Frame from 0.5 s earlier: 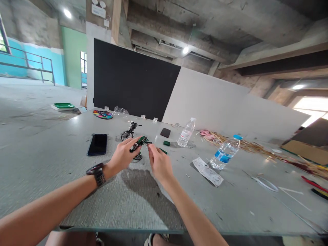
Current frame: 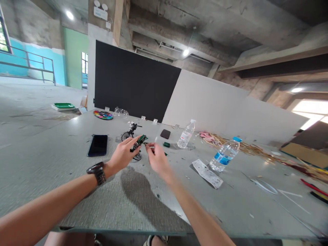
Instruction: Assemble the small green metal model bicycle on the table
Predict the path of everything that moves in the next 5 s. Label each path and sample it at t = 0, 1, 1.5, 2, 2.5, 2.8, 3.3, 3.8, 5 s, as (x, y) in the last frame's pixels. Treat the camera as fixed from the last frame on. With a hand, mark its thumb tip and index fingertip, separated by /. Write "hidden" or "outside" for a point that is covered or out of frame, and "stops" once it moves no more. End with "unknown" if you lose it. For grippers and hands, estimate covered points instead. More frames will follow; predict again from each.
small green model bicycle: (139, 146) (140, 146) (140, 148) (141, 147) (141, 144) (144, 142) (147, 145) (145, 146) (142, 148)
left hand: (140, 146)/(142, 135) (141, 147)/(144, 138) (142, 148)/(145, 139) (142, 149)/(147, 139) (139, 146)/(140, 135) (136, 140)/(133, 130) (138, 149)/(136, 141) (136, 148)/(134, 141) (134, 145)/(135, 142)
right hand: (148, 147)/(146, 148) (148, 146)/(148, 150) (149, 148)/(147, 151) (150, 149)/(150, 152) (146, 143)/(155, 144) (154, 139)/(162, 142) (158, 143)/(166, 147) (156, 144)/(164, 147) (153, 148)/(160, 148)

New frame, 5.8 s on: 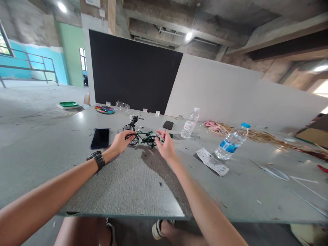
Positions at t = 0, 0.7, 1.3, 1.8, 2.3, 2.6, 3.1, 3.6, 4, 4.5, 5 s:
left hand: (135, 136)/(137, 135) (135, 138)/(142, 129) (134, 138)/(140, 128) (134, 137)/(139, 127) (138, 139)/(141, 127) (139, 140)/(140, 128) (138, 139)/(138, 130) (137, 137)/(138, 132) (139, 139)/(141, 138) (137, 137)/(139, 134) (133, 131)/(133, 131)
right hand: (156, 137)/(160, 139) (148, 138)/(144, 135) (151, 137)/(148, 132) (151, 137)/(149, 132) (152, 136)/(156, 137) (153, 135)/(158, 137) (155, 136)/(159, 137) (156, 136)/(163, 137) (156, 138)/(166, 139) (156, 142)/(167, 139) (171, 139)/(172, 143)

